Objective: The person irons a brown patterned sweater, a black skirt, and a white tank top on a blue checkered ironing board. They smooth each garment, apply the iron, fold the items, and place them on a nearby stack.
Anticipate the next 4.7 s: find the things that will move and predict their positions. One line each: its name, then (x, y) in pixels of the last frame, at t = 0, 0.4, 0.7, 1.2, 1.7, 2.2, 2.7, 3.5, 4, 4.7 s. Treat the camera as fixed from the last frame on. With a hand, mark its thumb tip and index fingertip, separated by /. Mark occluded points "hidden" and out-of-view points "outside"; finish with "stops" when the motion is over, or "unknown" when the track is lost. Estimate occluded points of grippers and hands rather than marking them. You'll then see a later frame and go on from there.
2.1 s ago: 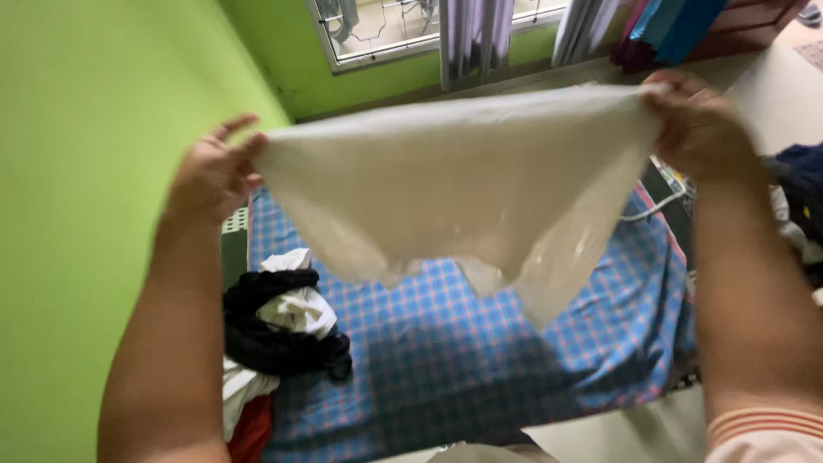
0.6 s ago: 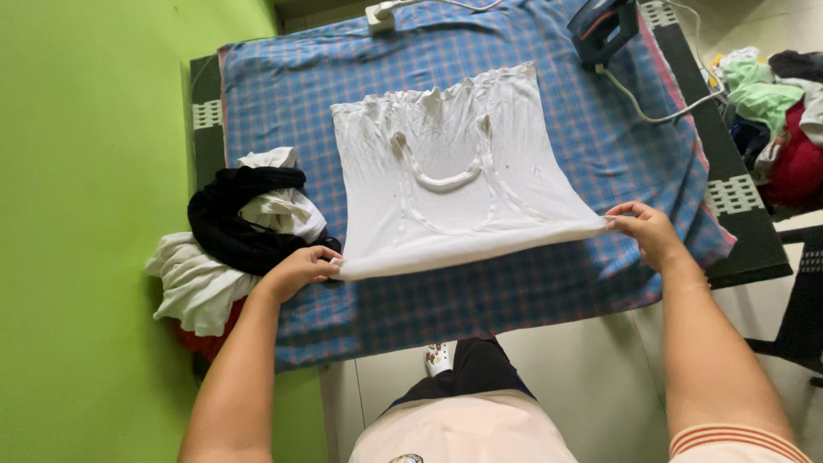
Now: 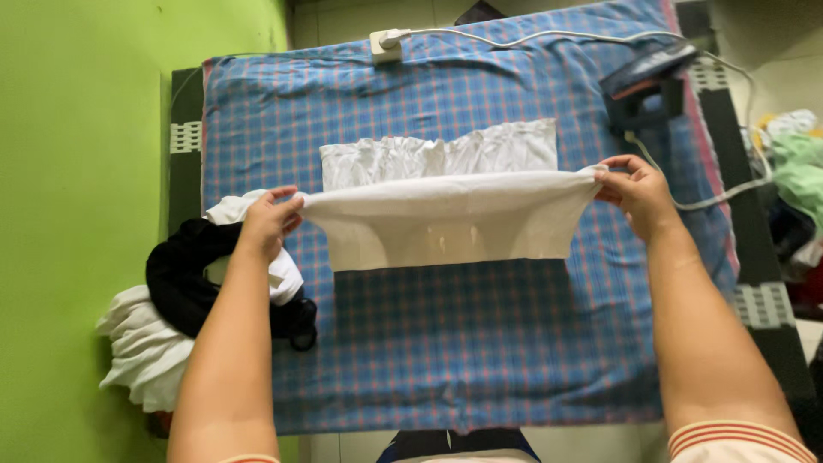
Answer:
white tank top: (446, 206) (436, 193) (437, 184) (445, 182) (436, 184) stops
dark electric iron: (646, 87) (646, 87) (646, 87) (646, 87) (645, 86) (468, 133) (354, 179) (336, 197) (406, 174) (471, 163)
left hand: (299, 199)/(295, 189) (303, 161)/(295, 155) (346, 167)/(334, 150) (443, 187)/(429, 149) (438, 200)/(414, 165) (357, 228)/(336, 224) (345, 256)/(337, 256) (344, 252)/(332, 246) (386, 192)/(377, 164) (396, 199)/(387, 167)
right hand: (602, 171)/(604, 162) (559, 127)/(562, 122) (521, 134)/(531, 117) (481, 157)/(489, 128) (623, 105)/(653, 104) (473, 137)/(479, 124) (344, 170)/(358, 165) (339, 189)/(351, 171) (408, 171)/(428, 159) (471, 156)/(492, 152)

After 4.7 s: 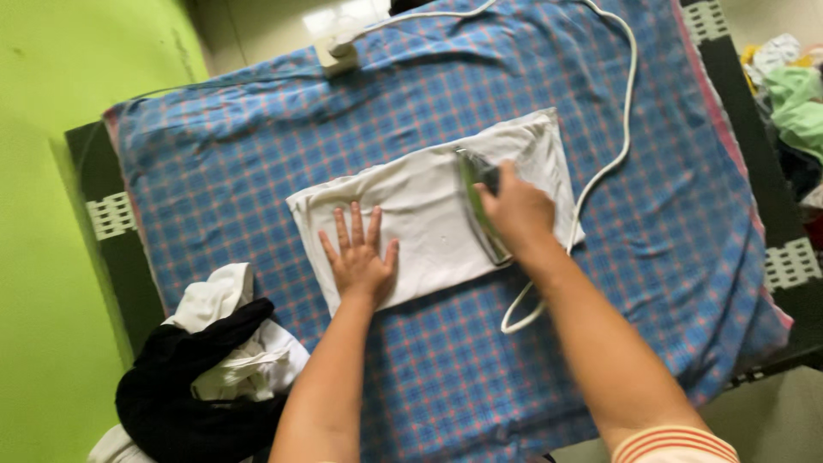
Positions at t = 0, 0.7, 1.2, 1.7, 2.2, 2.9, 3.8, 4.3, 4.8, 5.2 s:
white tank top: (431, 216) (431, 216) (431, 216) (465, 209) (491, 202) (491, 203) (515, 196) (494, 198) (492, 201) (468, 211)
dark electric iron: (486, 203) (553, 171) (618, 178) (651, 182) stops
left hand: (396, 243)/(378, 208) (396, 249)/(379, 213) (334, 256)/(293, 256) (376, 248)/(351, 216) (442, 237)/(429, 207) (433, 233)/(416, 236) (483, 217)/(457, 193) (483, 280)/(479, 255) (453, 277)/(442, 268) (437, 305)/(433, 301)
right hand: (480, 186)/(504, 175) (538, 149)/(571, 126) (596, 159)/(633, 140) (405, 221)/(393, 204) (478, 197)/(474, 169) (511, 193)/(505, 164) (510, 193)/(481, 181) (499, 187)/(524, 164) (485, 166)/(493, 151) (355, 209)/(358, 190)

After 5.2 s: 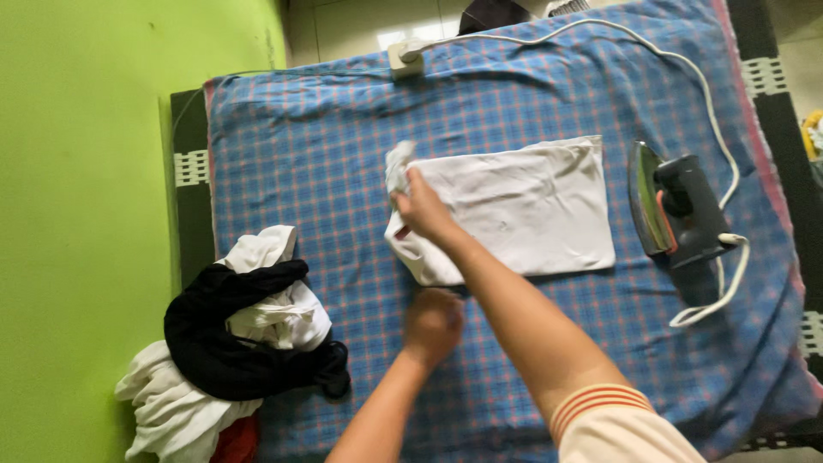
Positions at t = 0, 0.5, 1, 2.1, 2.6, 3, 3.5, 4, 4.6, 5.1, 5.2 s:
white tank top: (499, 212) (509, 208) (511, 211) (519, 211) (539, 211) (538, 213) (527, 213) (536, 207) (540, 208) (545, 211) (551, 214)
left hand: (456, 294)/(453, 290) (472, 307)/(472, 274) (468, 273)/(469, 269) (464, 231)/(437, 206) (502, 231)/(490, 217) (514, 239)/(492, 225) (506, 230)/(485, 203) (531, 269)/(515, 240) (528, 274)/(547, 245) (530, 231)/(504, 203) (557, 232)/(540, 197)
right hand: (396, 193)/(401, 178) (460, 190)/(458, 172) (477, 189)/(476, 170) (467, 208)/(474, 184) (543, 186)/(538, 175) (554, 202)/(563, 183) (534, 218)/(548, 194) (494, 198)/(496, 185) (537, 177)/(544, 155) (536, 190)/(544, 171) (554, 185)/(554, 172)

